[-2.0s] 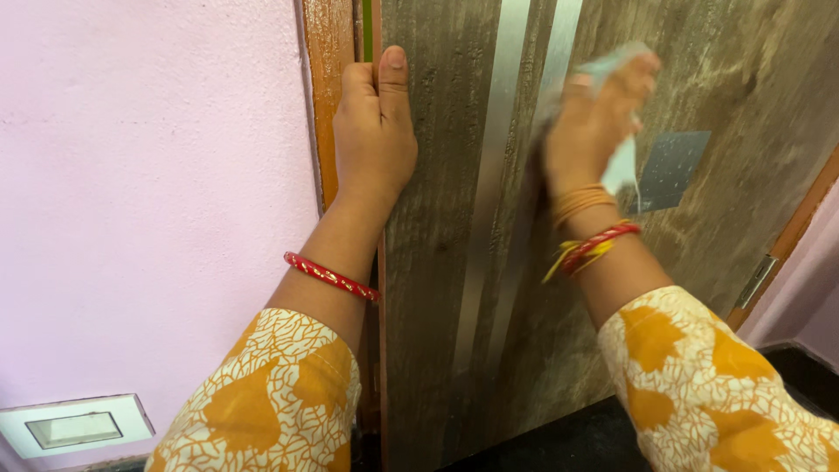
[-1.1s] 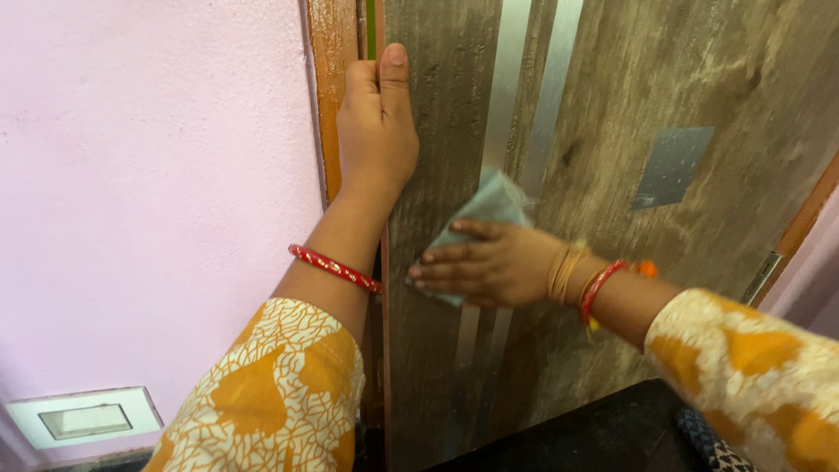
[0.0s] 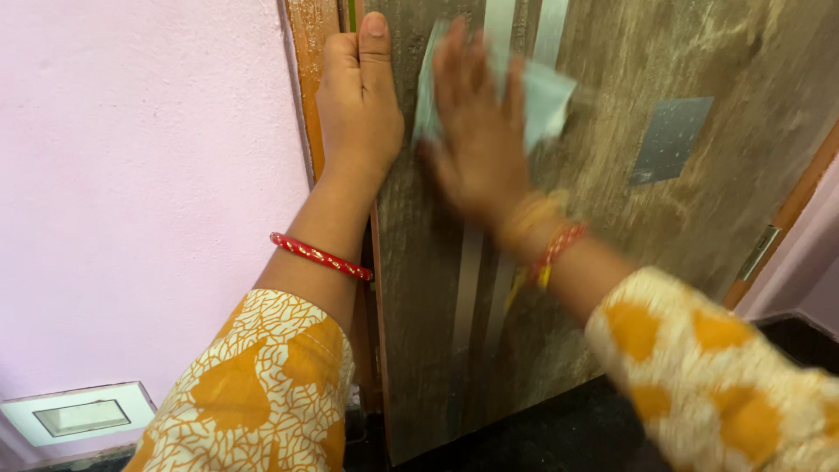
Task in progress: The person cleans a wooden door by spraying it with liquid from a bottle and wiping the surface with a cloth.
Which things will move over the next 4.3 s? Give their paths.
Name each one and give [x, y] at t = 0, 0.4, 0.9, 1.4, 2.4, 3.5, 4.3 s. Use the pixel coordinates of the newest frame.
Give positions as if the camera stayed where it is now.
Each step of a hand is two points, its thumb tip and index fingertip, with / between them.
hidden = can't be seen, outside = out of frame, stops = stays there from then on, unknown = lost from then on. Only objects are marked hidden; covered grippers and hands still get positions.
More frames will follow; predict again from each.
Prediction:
light green cloth: [498, 92] [574, 174] [458, 299] [502, 229] [416, 83] [393, 27] [382, 9]
left hand: [375, 22]/[377, 60] [369, 16]/[373, 56] [373, 17]/[374, 49] [363, 21]/[367, 50] [406, 124]/[409, 109] [449, 123]/[451, 37] [447, 107]/[432, 14]
right hand: [429, 146]/[444, 70] [521, 210]/[539, 161] [430, 331]/[425, 278] [472, 235]/[511, 199] [454, 281]/[498, 193] [478, 272]/[541, 189] [481, 268]/[544, 190]

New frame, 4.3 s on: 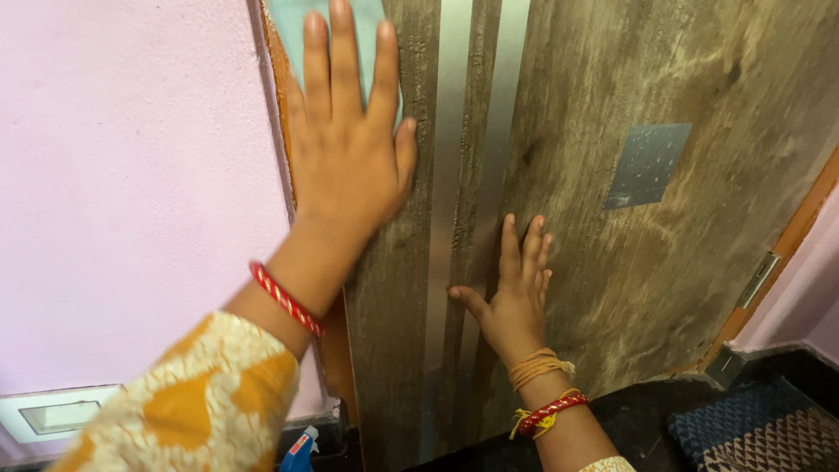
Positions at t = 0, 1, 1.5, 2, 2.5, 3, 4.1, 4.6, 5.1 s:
light green cloth: [334, 46] [374, 260] [402, 265] [387, 69] [454, 23] [507, 37] [370, 272] [355, 110] [371, 216]
left hand: [404, 137]/[383, 51] [408, 299]/[415, 246] [419, 302]/[438, 252] [439, 163]/[451, 90] [500, 98]/[520, 23] [509, 129]/[534, 72] [409, 297]/[399, 248] [368, 110]/[297, 56] [376, 182]/[339, 169]
right hand: [449, 292]/[512, 217] [453, 294]/[516, 219] [456, 293]/[517, 219] [456, 294]/[518, 219] [457, 295]/[524, 224] [461, 296]/[539, 234] [465, 304]/[539, 239] stops

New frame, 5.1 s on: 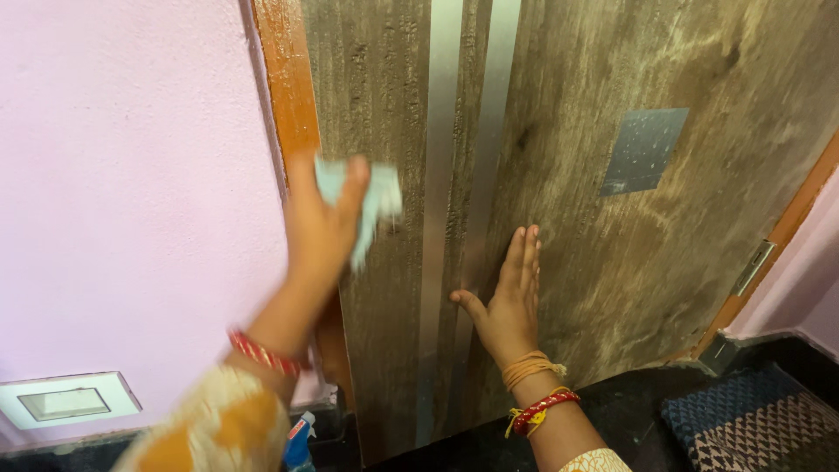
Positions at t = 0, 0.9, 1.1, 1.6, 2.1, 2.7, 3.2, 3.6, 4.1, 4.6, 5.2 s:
light green cloth: [361, 203] [364, 186] [374, 285] [356, 327] [344, 336] [356, 398] [366, 348] [485, 243] [432, 229] [440, 228] [414, 144]
blue spray bottle: [299, 448] [299, 448] [299, 448] [299, 448] [315, 462] [313, 459] [306, 420] [315, 339] [394, 344] [389, 339] [276, 199]
left hand: [365, 169]/[328, 156] [376, 156]/[341, 163] [380, 252]/[342, 248] [290, 293]/[335, 304] [331, 456]/[306, 435] [318, 452]/[306, 439] [324, 375]/[324, 354] [374, 299]/[361, 279] [442, 306]/[432, 282] [442, 301]/[432, 279] [331, 153]/[316, 148]
right hand: [455, 293]/[526, 228] [456, 293]/[528, 229] [449, 293]/[523, 234] [359, 304]/[348, 305] [372, 299]/[353, 301] [379, 333]/[361, 352] [367, 342]/[374, 330] [490, 247]/[497, 231] [451, 232]/[441, 222] [448, 226]/[442, 215] [373, 185]/[400, 107]

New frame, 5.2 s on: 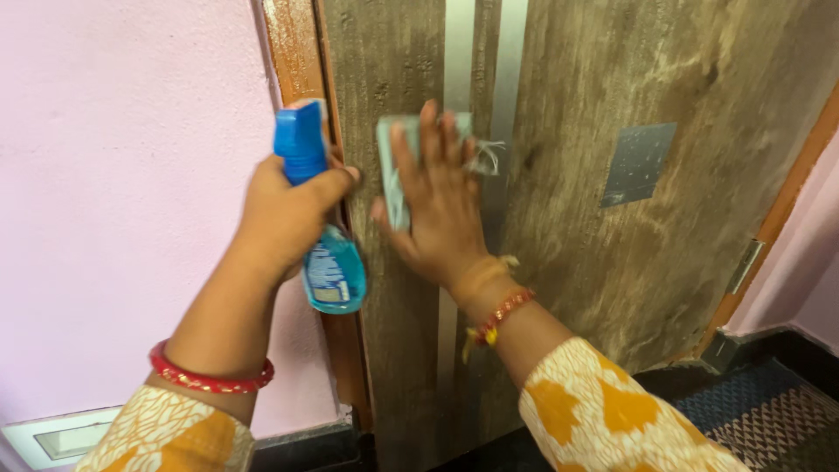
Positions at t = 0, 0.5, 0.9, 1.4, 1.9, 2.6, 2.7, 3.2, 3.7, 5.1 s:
light green cloth: [426, 160] [545, 130] [516, 237] [421, 269] [457, 158] [404, 223] [403, 217] [395, 135] [389, 129] [480, 168]
blue spray bottle: [321, 216] [314, 218] [314, 221] [310, 221] [301, 215] [299, 218] [298, 218] [296, 222] [300, 223] [319, 216]
right hand: [389, 200]/[414, 127] [508, 144]/[553, 108] [470, 265]/[501, 209] [395, 309]/[399, 249] [409, 194]/[453, 135] [375, 262]/[388, 193] [382, 266]/[369, 200] [364, 202]/[353, 124] [362, 194]/[345, 114] [446, 210]/[469, 151]

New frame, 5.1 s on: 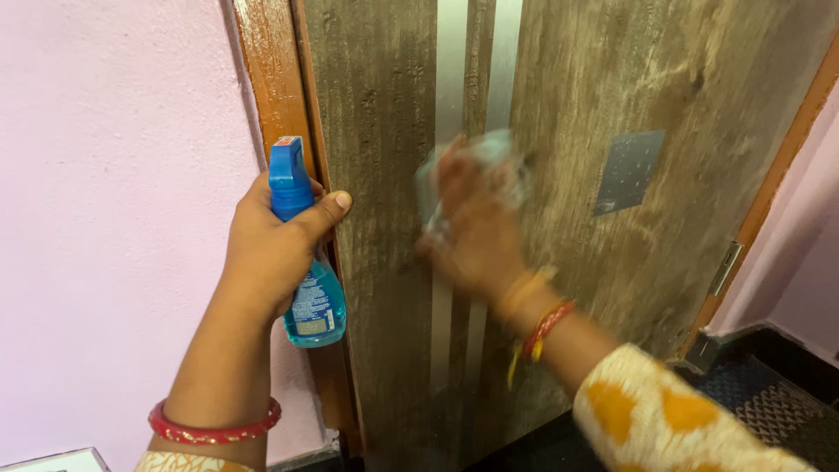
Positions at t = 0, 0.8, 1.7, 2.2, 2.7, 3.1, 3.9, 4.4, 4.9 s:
light green cloth: [472, 181] [467, 214] [520, 320] [596, 124] [571, 131] [420, 301] [368, 283] [391, 278] [364, 319]
blue spray bottle: [304, 246] [308, 253] [300, 253] [304, 253] [301, 250] [323, 289] [390, 388] [437, 397] [454, 420]
left hand: [342, 198]/[319, 197] [348, 202]/[326, 203] [343, 199]/[318, 200] [343, 201]/[321, 203] [341, 198]/[319, 203] [347, 233]/[323, 237] [415, 341]/[389, 319] [405, 336]/[405, 298] [376, 329]/[364, 292]
right hand: [438, 226]/[461, 164] [444, 268]/[448, 214] [497, 307]/[539, 294] [554, 96]/[611, 89] [515, 162]/[560, 109] [418, 333]/[425, 280] [443, 347]/[446, 303] [452, 386]/[420, 321] [484, 394]/[416, 339]

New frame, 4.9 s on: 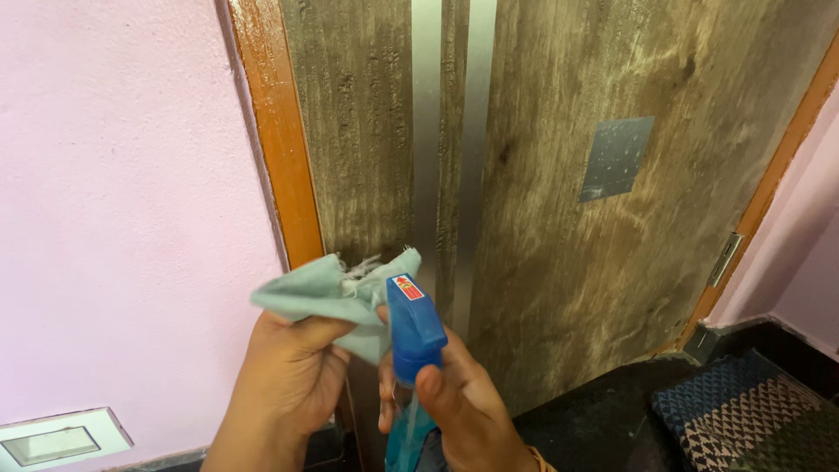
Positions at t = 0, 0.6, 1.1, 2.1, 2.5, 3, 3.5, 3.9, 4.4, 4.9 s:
light green cloth: [341, 295] [345, 284] [348, 279] [356, 168] [320, 64] [308, 64] [330, 156] [328, 236] [310, 113] [321, 186]
blue spray bottle: [414, 387] [397, 389] [386, 384] [442, 354] [444, 359] [442, 367] [449, 359] [449, 356] [451, 356] [450, 331]
left hand: [351, 304]/[342, 270] [330, 264]/[369, 271] [333, 254]/[360, 268] [421, 246]/[380, 154] [393, 148]/[359, 56] [377, 151]/[338, 50] [378, 215]/[346, 141] [355, 248]/[291, 208] [337, 135]/[259, 79] [344, 196]/[283, 166]
right hand: [438, 361]/[388, 314] [403, 358]/[363, 338] [377, 345]/[350, 329] [471, 299]/[433, 283] [469, 306]/[438, 294] [430, 342]/[432, 296] [434, 341]/[442, 299] [429, 337]/[441, 306] [433, 337]/[444, 305] [431, 320]/[450, 278]

